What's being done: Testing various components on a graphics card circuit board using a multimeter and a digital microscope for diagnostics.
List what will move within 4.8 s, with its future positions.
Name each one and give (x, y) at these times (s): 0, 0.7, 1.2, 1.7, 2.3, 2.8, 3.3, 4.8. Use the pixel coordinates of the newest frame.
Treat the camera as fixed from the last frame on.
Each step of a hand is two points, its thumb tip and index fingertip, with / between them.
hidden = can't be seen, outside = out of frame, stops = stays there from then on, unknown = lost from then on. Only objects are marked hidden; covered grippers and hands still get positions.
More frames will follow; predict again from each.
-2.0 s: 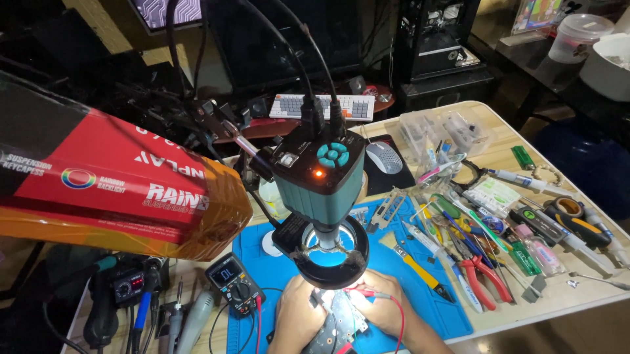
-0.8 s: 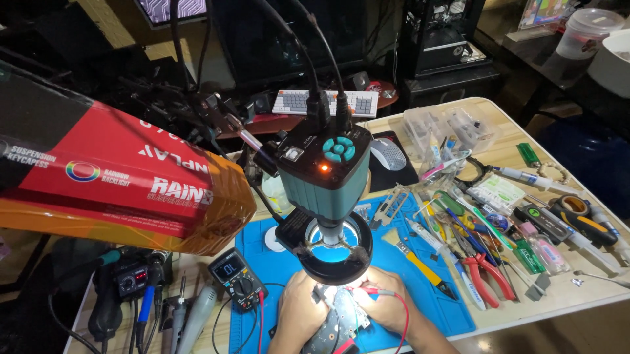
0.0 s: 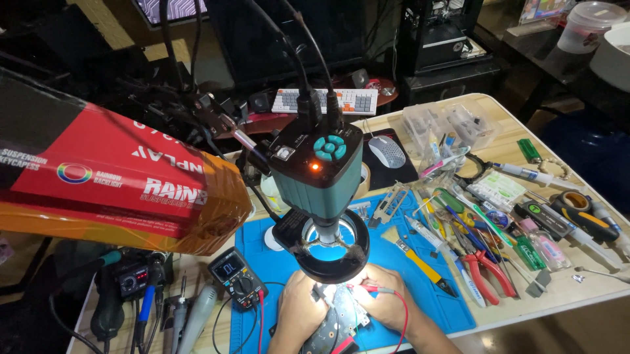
left hand: (325, 291)/(322, 285) (325, 290)/(322, 285) (321, 292)/(323, 283) (318, 297)/(322, 284) (320, 294)/(322, 285) (318, 294)/(323, 284) (323, 291)/(324, 283) (295, 324)/(298, 316)
right hand: (358, 287)/(368, 291) (356, 287)/(367, 291) (358, 287)/(367, 290) (355, 285)/(363, 290) (350, 286)/(356, 288) (354, 286)/(356, 285) (355, 284)/(361, 289) (354, 285)/(351, 280)

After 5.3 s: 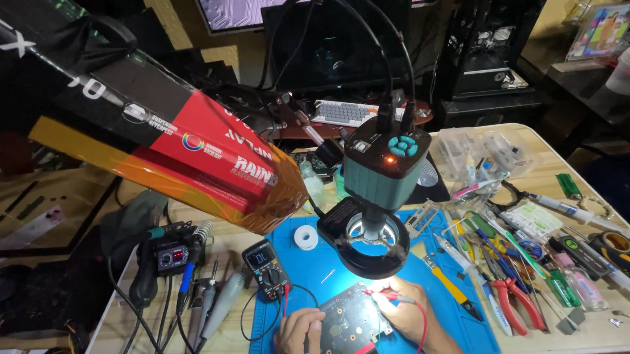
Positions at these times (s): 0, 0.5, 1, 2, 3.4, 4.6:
red multimeter probe: (394, 296) (396, 295) (401, 294) (407, 292) (403, 330) (420, 301)
left hand: (315, 319)/(328, 319) (321, 317)/(333, 316) (326, 315)/(338, 314) (319, 308)/(333, 304) (311, 307)/(327, 306) (326, 311)/(335, 305)
right hand: (377, 295)/(373, 290) (376, 294)/(376, 292) (379, 292)/(377, 290) (388, 289)/(384, 286) (380, 321)/(367, 306) (398, 289)/(396, 281)

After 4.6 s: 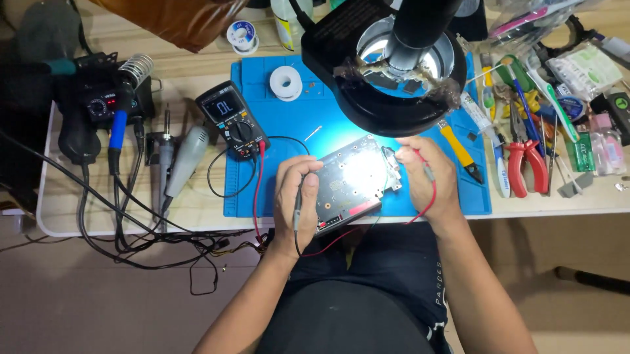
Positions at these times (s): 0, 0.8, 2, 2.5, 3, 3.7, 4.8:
graphics card circuit board: (348, 183) (345, 184) (351, 195) (360, 192) (378, 192) (398, 211) (411, 212)
red multimeter probe: (423, 164) (406, 157) (416, 169) (440, 164) (442, 165) (447, 170) (447, 155)
black multimeter probe: (297, 208) (301, 202) (308, 204) (269, 212) (327, 291) (374, 320) (391, 303)
left hand: (310, 174)/(321, 166) (322, 176)/(320, 155) (329, 172)/(325, 168) (287, 174)/(299, 168) (340, 241)/(347, 229) (408, 275)/(414, 267) (425, 280)/(428, 241)
right hand: (400, 149)/(398, 141) (374, 170)/(390, 141) (385, 175)/(390, 155) (410, 166)/(413, 149) (406, 164)/(408, 152) (432, 161)/(416, 150) (461, 160)/(421, 147)

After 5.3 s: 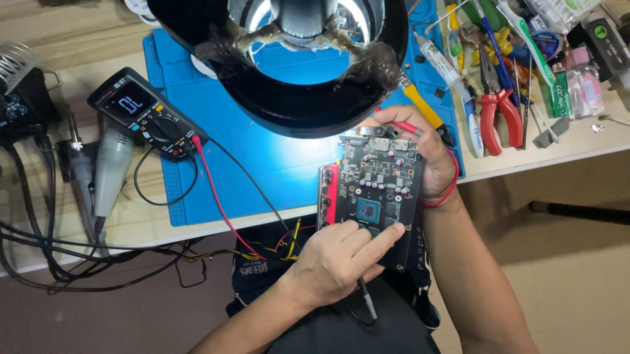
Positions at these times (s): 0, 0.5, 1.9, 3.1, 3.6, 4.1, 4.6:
graphics card circuit board: (374, 197) (335, 198) (324, 193) (327, 196) (332, 201) (329, 217) (318, 214)
red multimeter probe: (411, 129) (394, 140) (387, 143) (376, 138) (380, 131) (389, 115) (367, 123)
black multimeter probe: (367, 298) (347, 297) (350, 284) (351, 287) (343, 298) (298, 321) (290, 319)
left hand: (378, 253)/(397, 226) (349, 242)/(365, 220) (346, 243)/(356, 208) (345, 230)/(358, 215) (340, 240)/(360, 224) (307, 271)/(341, 248) (316, 271)/(315, 240)
right hand: (421, 139)/(379, 120) (372, 138)/(354, 138) (362, 137)/(349, 129) (342, 137)/(320, 132) (336, 135)/(315, 113) (344, 135)/(377, 158) (361, 121)/(360, 140)

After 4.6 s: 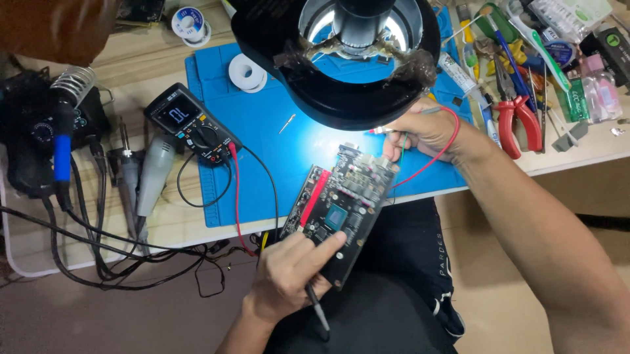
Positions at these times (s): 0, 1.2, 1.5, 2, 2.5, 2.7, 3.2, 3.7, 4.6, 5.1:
graphics card circuit board: (343, 209) (303, 169) stops
red multimeter probe: (386, 128) (423, 136) (424, 136) (426, 135) (429, 135) (428, 135) (428, 137) (429, 137) (432, 140) (403, 158)
black multimeter probe: (318, 307) (225, 203) (221, 205) (220, 206) (221, 204) stops
left hand: (341, 263)/(340, 234) (259, 177)/(267, 191) (255, 178)/(262, 191) (255, 180)/(260, 200) (256, 180)/(265, 191) (257, 180)/(267, 188) stops
right hand: (380, 126)/(379, 143) (389, 130)/(389, 129) (392, 131)/(386, 124) (393, 133)/(390, 130) (393, 130)/(393, 133) (392, 130)/(392, 133) (391, 132)/(393, 136) (393, 133)/(392, 137) (396, 136)/(395, 138) (384, 144)/(382, 134)

